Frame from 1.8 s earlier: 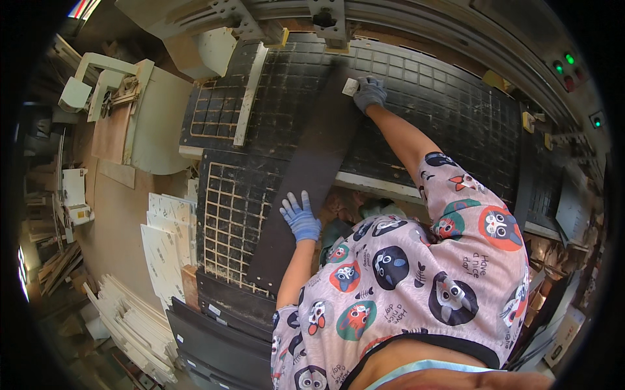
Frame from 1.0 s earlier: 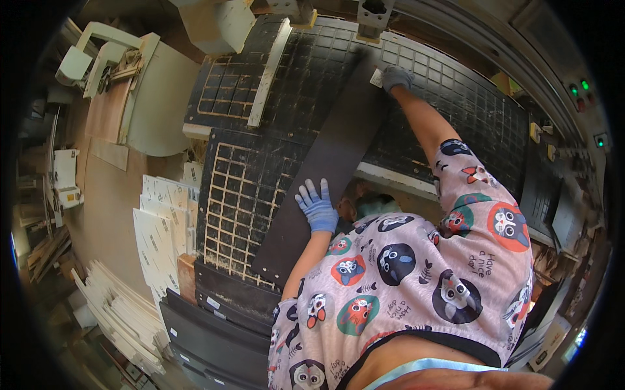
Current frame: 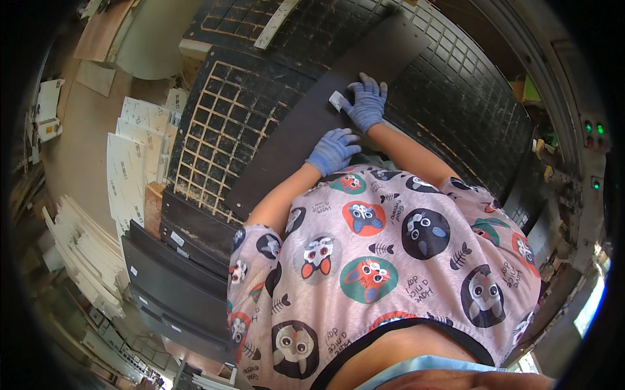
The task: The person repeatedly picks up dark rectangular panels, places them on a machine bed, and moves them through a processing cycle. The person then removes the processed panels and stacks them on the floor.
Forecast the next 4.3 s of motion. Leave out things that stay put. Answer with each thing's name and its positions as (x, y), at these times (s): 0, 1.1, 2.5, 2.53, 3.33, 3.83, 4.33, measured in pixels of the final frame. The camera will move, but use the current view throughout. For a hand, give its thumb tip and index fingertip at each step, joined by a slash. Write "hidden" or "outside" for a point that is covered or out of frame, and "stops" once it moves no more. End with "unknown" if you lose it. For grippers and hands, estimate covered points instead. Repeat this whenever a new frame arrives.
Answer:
long dark panel: (314, 115) (297, 68) outside stops
white label sticker: (338, 100) (312, 34) (312, 34) (312, 34) hidden hidden hidden
long dark panel with end label: hidden hidden (528, 195) (528, 195) (501, 181) (414, 270) (415, 299)
left hand: (352, 158)/(360, 150) (321, 82)/(325, 63) (346, 109)/(350, 96) (346, 109)/(351, 96) (410, 124)/(418, 120) (424, 184)/(431, 186) (375, 147)/(378, 148)
right hand: (344, 100)/(351, 88) (330, 23)/(346, 8) (482, 166)/(494, 171) (482, 182)/(492, 188) (462, 220)/(462, 216) (360, 314)/(362, 310) (382, 298)/(379, 302)

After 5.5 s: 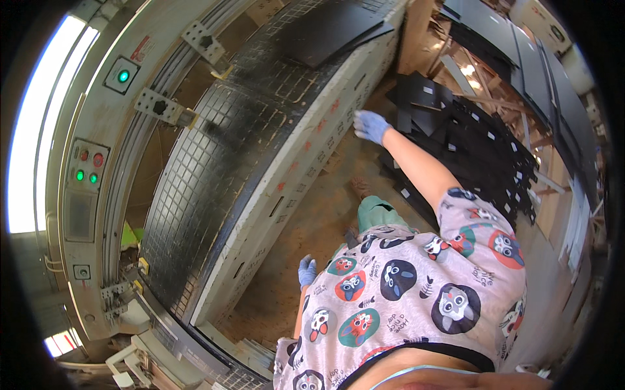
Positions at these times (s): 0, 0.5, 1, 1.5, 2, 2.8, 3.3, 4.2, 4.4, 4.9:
long dark panel: (178, 333) (178, 333) (178, 333) (178, 333) (178, 333) (178, 333) (178, 333) (143, 259) (147, 266) (206, 323)
white label sticker: (227, 339) (227, 339) (227, 339) (227, 339) (227, 339) (227, 339) (227, 339) (227, 339) (227, 339) (163, 335)
wide dark rectangular panel: (327, 30) (350, 33) (313, 113) (225, 108) (207, 89) (530, 5) stops
left hand: (312, 260)/(308, 254) (319, 283)/(314, 280) (328, 219)/(305, 205) (295, 165)/(279, 156) (288, 147)/(270, 140) (285, 236)/(269, 238) (309, 314)/(305, 320) (266, 312)/(268, 312) (242, 300)/(241, 299) outside/(253, 389)
right hand: (358, 113)/(357, 114) (336, 72)/(338, 79) (362, 187)/(359, 183) (335, 136)/(336, 128) (349, 134)/(349, 129) (143, 74)/(138, 73) (145, 60)/(137, 56) (150, 293)/(136, 291) (157, 309)/(144, 303) (180, 344)/(176, 327)

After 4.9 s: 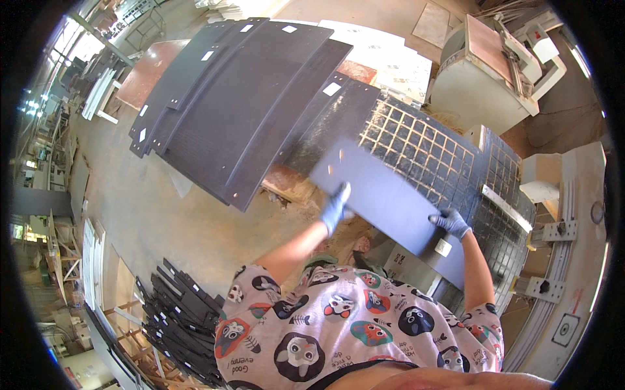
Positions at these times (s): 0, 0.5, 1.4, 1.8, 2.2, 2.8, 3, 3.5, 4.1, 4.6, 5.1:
long dark panel: (408, 214) (441, 199) (432, 217) (448, 221) (456, 222) stops
white label sticker: (442, 248) (452, 199) (452, 233) (468, 230) stops
narrow dark strip panel: (230, 43) (230, 43) (230, 43) (230, 43) (230, 43) (230, 43) (230, 43) (171, 76) (173, 74) (162, 69) (402, 253)
left hand: (350, 183)/(349, 180) (376, 226)/(371, 212) (354, 181)/(344, 154) (368, 183)/(364, 154) (339, 181)/(337, 157) (221, 159)/(204, 148) (170, 143)/(154, 139) (160, 117)/(150, 110) (167, 109)/(156, 105) (177, 88)/(172, 83) (336, 272)/(354, 251)
right hand: (428, 218)/(434, 214) (504, 200)/(498, 184) (452, 242)/(469, 252) (465, 246)/(479, 258) (508, 330)/(522, 334) (519, 327)/(528, 329) (463, 283)/(479, 279) (345, 292)/(362, 281) (325, 311)/(340, 306) (301, 306)/(317, 307) (291, 351)/(299, 354)

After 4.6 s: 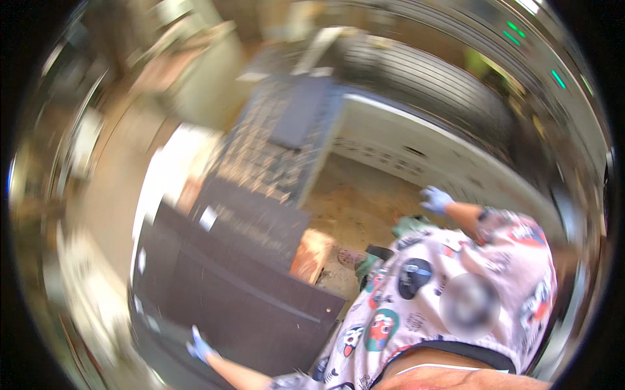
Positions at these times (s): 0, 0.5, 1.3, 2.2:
wide dark rectangular panel: (550, 128) (550, 128) (550, 128) (556, 115)
narrow dark strip panel: (171, 336) (381, 112) (475, 104) (478, 97)
left hand: (195, 320)/(189, 329) (387, 165)/(367, 149) (469, 134)/(465, 114) (504, 163)/(509, 151)
right hand: (426, 205)/(427, 192) (475, 215)/(477, 209) (512, 155)/(520, 153) (538, 139)/(543, 138)

